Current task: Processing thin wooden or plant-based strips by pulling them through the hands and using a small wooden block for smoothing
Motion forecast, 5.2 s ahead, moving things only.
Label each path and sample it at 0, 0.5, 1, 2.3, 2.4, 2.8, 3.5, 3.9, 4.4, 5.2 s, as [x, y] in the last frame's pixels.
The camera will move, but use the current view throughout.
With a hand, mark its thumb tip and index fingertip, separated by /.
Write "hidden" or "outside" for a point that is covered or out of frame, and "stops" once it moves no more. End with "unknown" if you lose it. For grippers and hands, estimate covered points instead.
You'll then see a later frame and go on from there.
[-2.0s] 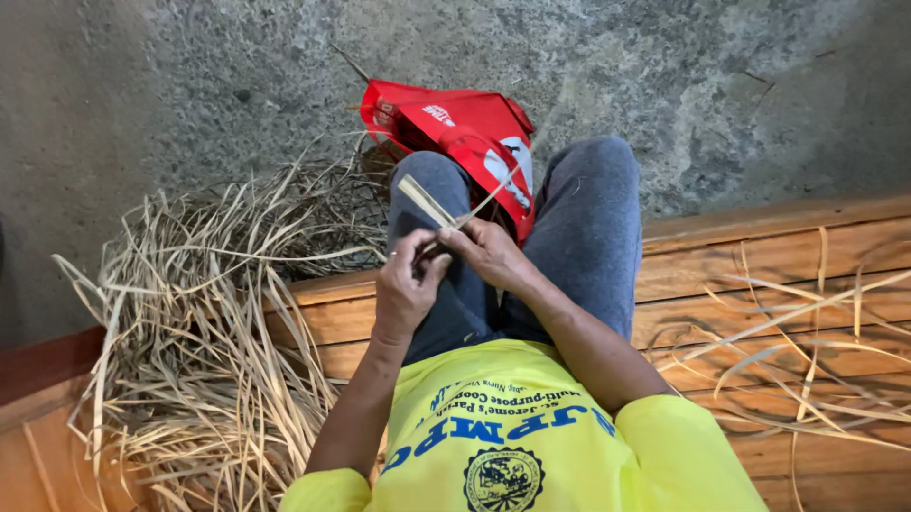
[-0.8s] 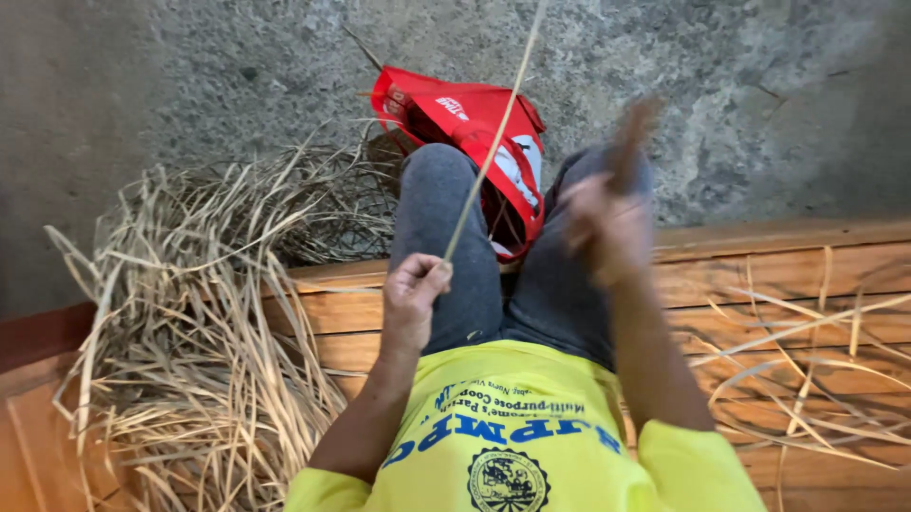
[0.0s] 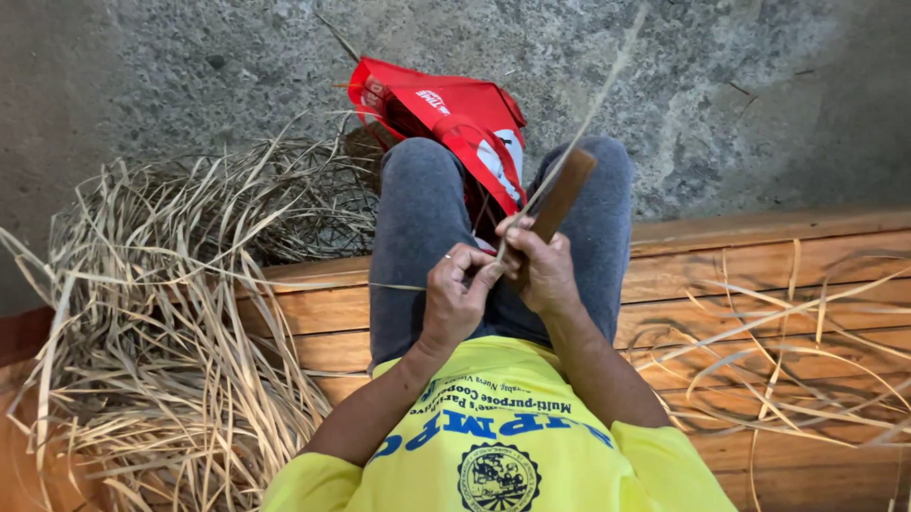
small flat wooden block: [559, 199] [604, 161] [643, 118] [462, 236] [469, 234] [645, 169] [429, 236] [491, 216] [512, 207] [461, 208]
long thin dried plant strip: [520, 220] [532, 223] [543, 219] [448, 259] [448, 255] [452, 252] [459, 247] [455, 243] [406, 195] [484, 234]
left hand: [502, 266]/[499, 268] [514, 290]/[508, 296] [499, 316]/[494, 319] [424, 261]/[424, 261] [410, 255]/[409, 256] [333, 235]/[333, 238] [448, 264]/[444, 265] [409, 242]/[407, 245] [405, 233]/[407, 231] [478, 255]/[478, 250]
right hand: [511, 235]/[503, 230] [551, 183]/[545, 179] [587, 136]/[586, 133] [483, 258]/[472, 267] [492, 255]/[481, 266] [608, 214]/[594, 233] [454, 258]/[456, 271] [510, 241]/[502, 257] [544, 253]/[531, 244] [479, 244]/[476, 247]

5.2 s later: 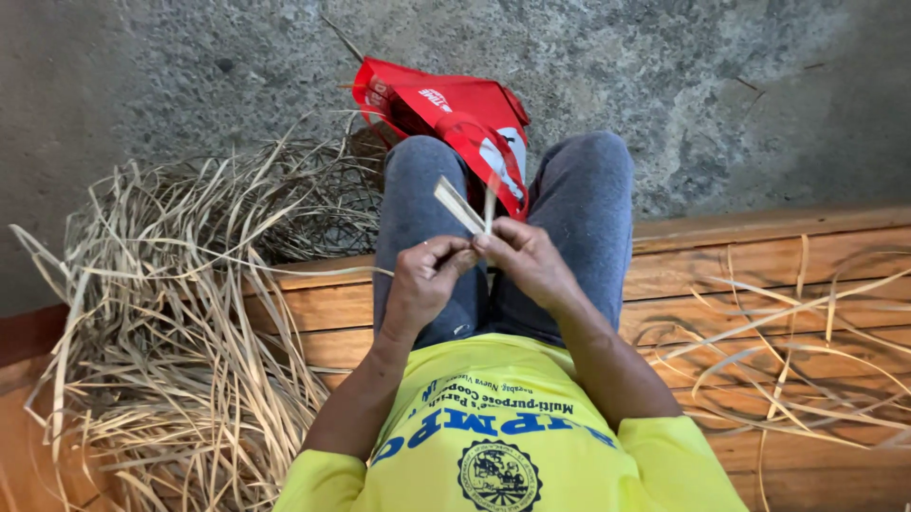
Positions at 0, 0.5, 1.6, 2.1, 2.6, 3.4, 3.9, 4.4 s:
small flat wooden block: [461, 209] [671, 150] [505, 204] [432, 214] [440, 198] [454, 201] [676, 92] [427, 218]
long thin dried plant strip: [484, 235] [478, 189] [446, 231] [444, 218] [434, 228] [414, 199] [516, 195] [456, 231]
left hand: [478, 256]/[478, 250] [402, 258]/[406, 258] [345, 243]/[343, 240] [419, 247]/[422, 248] [390, 240]/[387, 242] [400, 230]/[399, 223] [395, 261]/[399, 255] [442, 249]/[441, 246]
right hand: [479, 244]/[476, 248] [617, 165]/[620, 159] [522, 224]/[514, 240] [445, 251]/[449, 234] [460, 223]/[465, 238] [470, 225]/[467, 228] [661, 118]/[663, 141] [441, 246]/[440, 252]

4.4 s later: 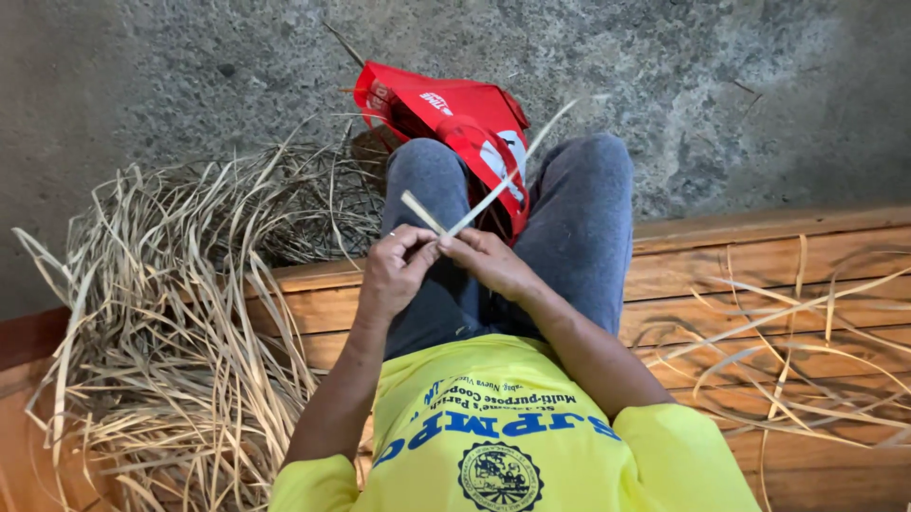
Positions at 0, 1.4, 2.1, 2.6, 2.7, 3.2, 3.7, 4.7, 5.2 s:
small flat wooden block: [427, 218] [418, 199] [418, 213] [533, 173] [558, 163] [496, 170] [573, 150] hidden hidden
long thin dried plant strip: [455, 230] [479, 223] [455, 229] [371, 186] [349, 185] [384, 190] [487, 246] [464, 245] [448, 249]
left hand: [441, 249]/[441, 246] [423, 219]/[423, 221] [395, 216]/[401, 221] [176, 199]/[182, 189] [88, 227]/[89, 209] [258, 129]/[277, 114] [426, 255]/[432, 258] [395, 198]/[404, 188] [355, 198]/[352, 189]
right hand: [441, 246]/[440, 251] [432, 220]/[434, 247] [432, 242]/[432, 247] [549, 171]/[525, 198] [574, 161]/[549, 183] [513, 181]/[500, 209] [593, 165]/[548, 167] outside/[900, 209] unknown

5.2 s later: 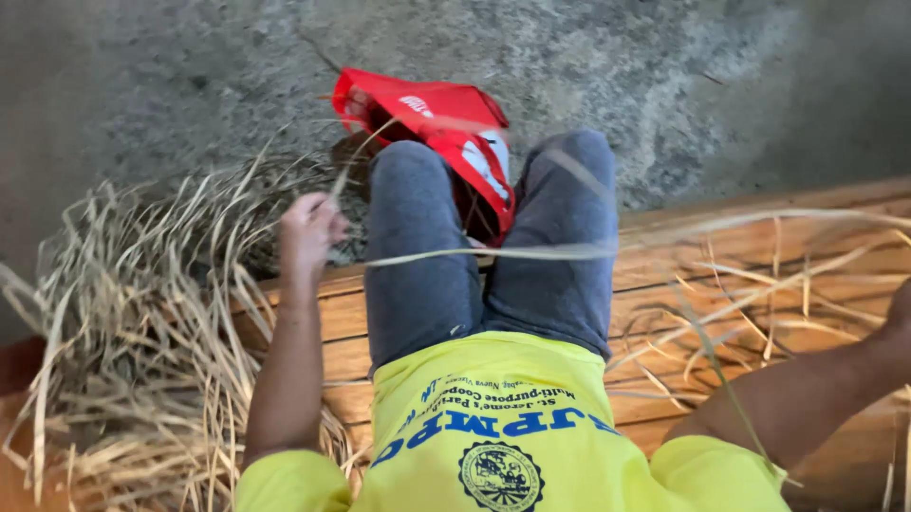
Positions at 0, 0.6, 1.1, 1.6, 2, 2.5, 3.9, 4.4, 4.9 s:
small flat wooden block: hidden [883, 177] [461, 168] [462, 184] [421, 209] [443, 204] [425, 193] [421, 245] [472, 338]
long thin dried plant strip: [427, 256] [220, 72] [466, 217] [444, 208] [455, 219] [427, 230] [453, 209] [410, 216] [400, 252]
left hand: [330, 207]/[328, 199] [302, 165]/[312, 165] [445, 233]/[440, 242] [428, 227]/[432, 230] [432, 242]/[434, 242] [392, 231]/[388, 235] [412, 195]/[413, 185] [378, 152]/[387, 163] [318, 169]/[325, 167]

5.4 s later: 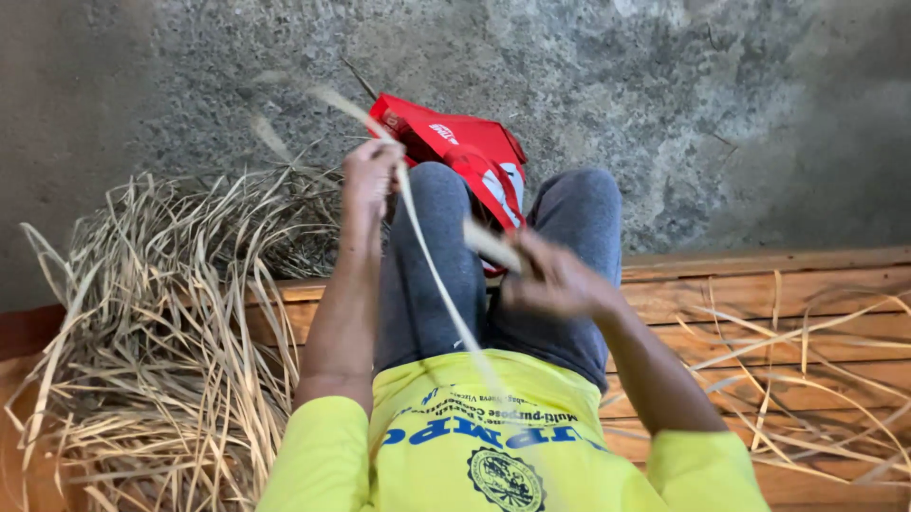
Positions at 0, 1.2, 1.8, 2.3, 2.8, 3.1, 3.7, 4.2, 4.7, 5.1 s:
small flat wooden block: [494, 247] [442, 303] [551, 375] [419, 166] [402, 203] [405, 278] [421, 243] [494, 181] [428, 190] [407, 203]
long thin dried plant strip: [417, 228] [431, 220] [449, 230] [421, 226] [420, 189] [404, 219] [404, 199] [393, 245] [399, 154] [422, 198]
left hand: [397, 149]/[397, 146] [418, 148]/[412, 150] [420, 145]/[420, 149] [419, 179]/[421, 167] [415, 160]/[414, 162] [390, 158]/[387, 161] [420, 195]/[432, 202] [397, 188]/[410, 187] [428, 194]/[423, 183] [423, 177]/[429, 175]
right hand: [502, 298]/[505, 254] [455, 319]/[478, 311] [548, 437]/[541, 359] [432, 215]/[449, 174] [419, 222]/[440, 221] [422, 294]/[443, 286] [439, 264]/[445, 256] [503, 216]/[492, 231] [427, 235]/[440, 212] [422, 229]/[443, 229]

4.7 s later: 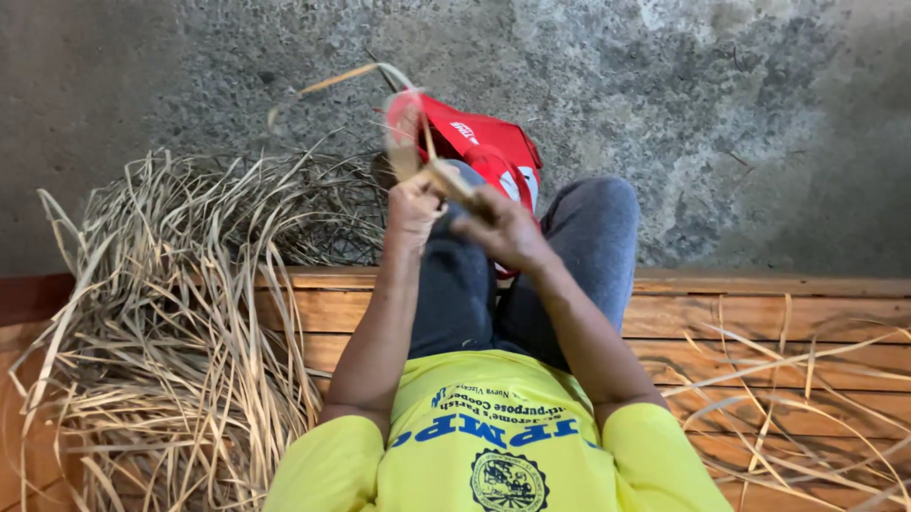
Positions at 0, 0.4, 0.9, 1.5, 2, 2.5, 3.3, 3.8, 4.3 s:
small flat wooden block: [455, 188] [435, 198] [450, 291] [524, 218] [585, 173] [457, 226] [443, 245] [536, 210] [438, 244]
long thin dried plant strip: [430, 149] [449, 194] [438, 218] [458, 174] [507, 218] [477, 238] [481, 252] [437, 252] [463, 258]
left hand: [454, 191]/[450, 180] [450, 175]/[456, 172] [422, 143]/[424, 149] [456, 186]/[458, 182] [440, 244]/[445, 241] [441, 257]/[444, 257] [444, 275]/[444, 277] [310, 280]/[307, 281] [444, 283]/[442, 279]
right hand: [451, 232]/[465, 211] [448, 225]/[468, 228] [460, 309]/[484, 312] [534, 246]/[536, 263] [582, 188]/[574, 214] [468, 248]/[478, 272] [461, 265]/[466, 285] [550, 215]/[534, 247] [449, 265]/[459, 286]

